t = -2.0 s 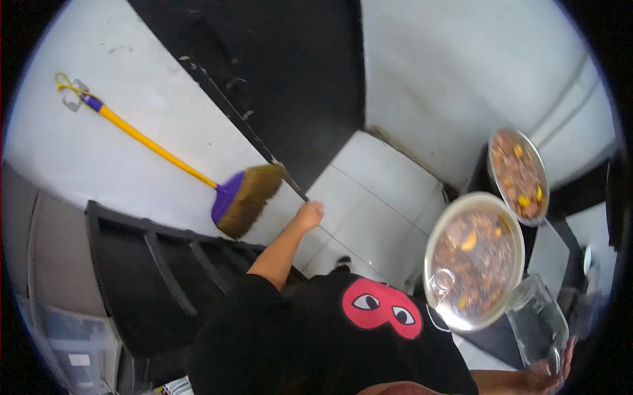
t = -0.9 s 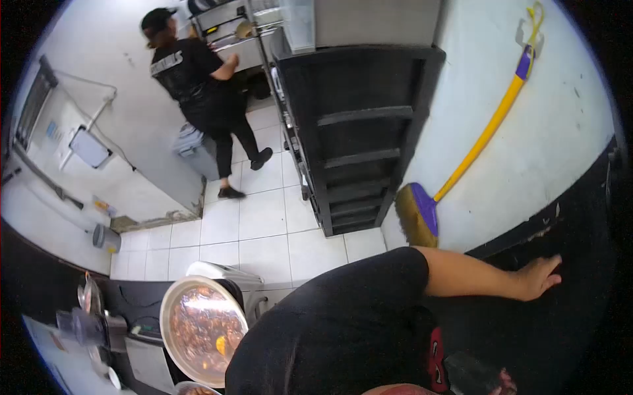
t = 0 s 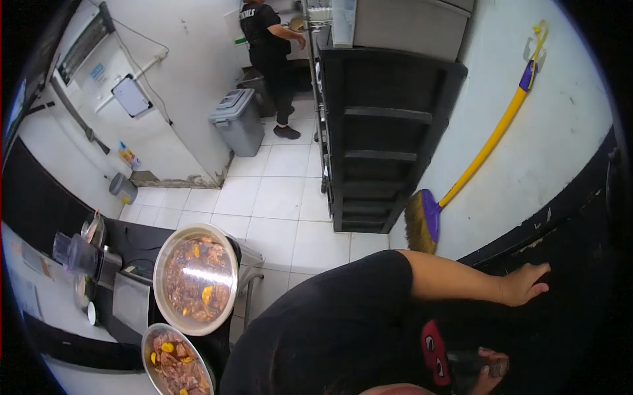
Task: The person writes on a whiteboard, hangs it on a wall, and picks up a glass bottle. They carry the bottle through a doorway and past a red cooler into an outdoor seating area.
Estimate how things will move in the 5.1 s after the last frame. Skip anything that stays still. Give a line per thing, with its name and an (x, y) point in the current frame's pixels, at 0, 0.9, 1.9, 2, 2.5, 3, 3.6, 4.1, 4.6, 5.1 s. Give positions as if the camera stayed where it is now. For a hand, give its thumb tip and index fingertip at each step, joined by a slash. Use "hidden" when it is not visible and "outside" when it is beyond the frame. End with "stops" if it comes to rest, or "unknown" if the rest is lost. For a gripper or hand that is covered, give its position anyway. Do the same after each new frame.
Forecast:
clear glass bottle: (473, 366) outside outside outside (473, 393) stops
right hand: (485, 364)/(492, 356) (488, 394)/(488, 380) outside/(489, 384) (489, 394)/(489, 384) (489, 390)/(490, 380) (489, 382)/(490, 374) (488, 384)/(491, 375) (481, 389)/(493, 378) (488, 385)/(492, 375) (488, 386)/(491, 376)

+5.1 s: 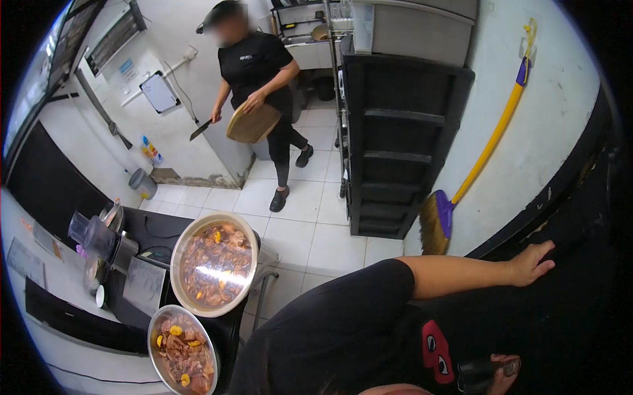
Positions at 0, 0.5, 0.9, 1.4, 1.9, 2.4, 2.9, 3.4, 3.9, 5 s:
clear glass bottle: (487, 374) (486, 374) (480, 383) (494, 375) (499, 365) (515, 355) (550, 345) (559, 318) (571, 273) hidden
black door with chipped paint: (536, 313) (537, 311) (541, 307) (546, 336) (553, 319) (555, 323) hidden hidden hidden hidden
left hand: (551, 265)/(552, 250) (551, 266)/(552, 252) (551, 265)/(555, 248) (562, 258)/(560, 251) (567, 258)/(565, 248) (584, 254)/(582, 246) unknown
right hand: (501, 369)/(503, 360) (503, 369)/(502, 358) (498, 378)/(503, 366) (499, 376)/(506, 369) (508, 366)/(514, 359) (527, 351)/(531, 348) (548, 347)/(553, 342) (557, 314)/(561, 311) (577, 266)/(577, 267) unknown

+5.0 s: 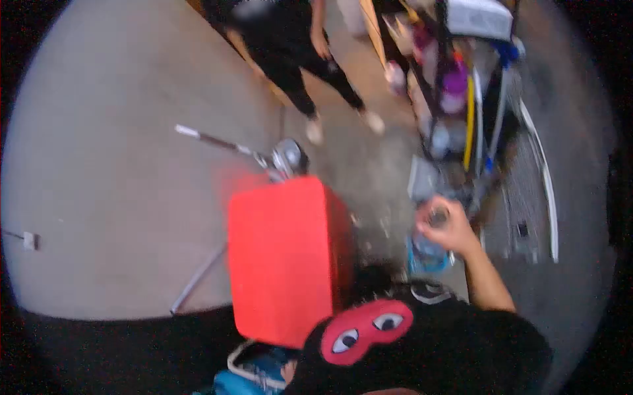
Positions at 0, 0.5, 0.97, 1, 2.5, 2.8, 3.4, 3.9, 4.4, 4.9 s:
clear glass bottle: (432, 233) (386, 75) (357, 7) (356, 6) outside (244, 2) (212, 29) (187, 50) (159, 63) (156, 70)
left hand: (302, 344)/(293, 336) (298, 184)/(295, 175) (316, 102)/(315, 103) (319, 97)/(318, 99) (273, 48)/(274, 51) (258, 42)/(260, 45) (213, 36)/(216, 38) (189, 56)/(192, 57) (162, 63)/(164, 64) (162, 71)/(164, 71)
right hand: (420, 231)/(426, 220) (384, 66)/(388, 58) (355, 6)/(357, 2) (353, 4)/outside outside (243, 3)/(241, 3) (205, 23)/(204, 24) (181, 45)/(180, 46) (159, 60)/(158, 61) (152, 66)/(151, 66)

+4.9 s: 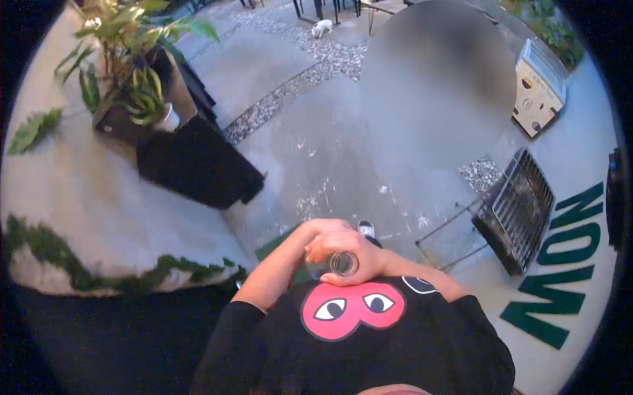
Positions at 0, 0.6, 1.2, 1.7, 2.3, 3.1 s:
clear glass bottle: (331, 263) (308, 69) (301, 15) outside outside (218, 3)
left hand: (348, 242)/(354, 244) (320, 72)/(327, 76) (297, 22)/(303, 27) (274, 2)/(275, 2) (258, 0)/(262, 3) (218, 8)/(219, 9)
right hand: (326, 278)/(322, 263) (308, 53)/(305, 51) (295, 4)/(294, 2) outside outside outside

